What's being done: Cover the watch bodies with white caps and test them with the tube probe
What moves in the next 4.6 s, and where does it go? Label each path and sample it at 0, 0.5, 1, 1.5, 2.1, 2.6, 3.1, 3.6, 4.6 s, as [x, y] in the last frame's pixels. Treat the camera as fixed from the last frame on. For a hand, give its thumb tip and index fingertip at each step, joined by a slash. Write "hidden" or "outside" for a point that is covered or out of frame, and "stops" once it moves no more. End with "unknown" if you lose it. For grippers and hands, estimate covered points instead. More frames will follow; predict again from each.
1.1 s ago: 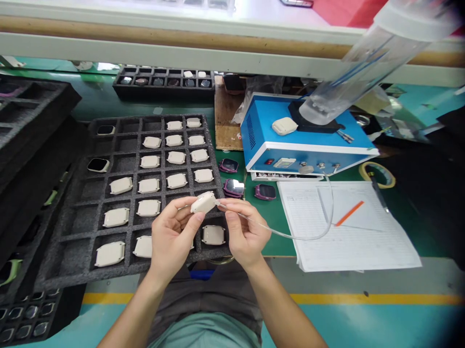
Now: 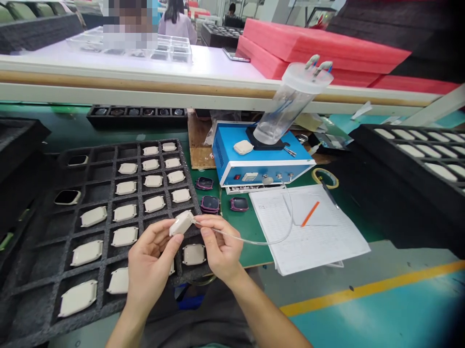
white-capped watch body: [182, 223] [182, 223] [182, 223] [181, 224] [181, 224] [153, 186] [127, 158] stops
white watch body with black screen: [68, 197] [68, 197] [68, 197] [68, 197] [68, 197] [68, 197] [68, 197] [99, 204] [181, 222]
clear tube probe: [262, 243] [262, 244] [262, 244] [261, 244] [262, 244] [266, 250] [264, 252] [262, 257] [262, 246]
left hand: [185, 233]/[177, 223] [185, 235]/[177, 223] [186, 234]/[177, 224] [185, 233]/[176, 223] [184, 232]/[176, 222] [148, 189]/[149, 179] [88, 171]/[92, 160] unknown
right hand: [204, 230]/[198, 226] [204, 230]/[199, 227] [203, 230]/[198, 227] [203, 230]/[197, 227] [203, 230]/[197, 227] [205, 234]/[201, 232] [204, 238]/[200, 235] [208, 237]/[203, 233] [207, 232]/[203, 229]

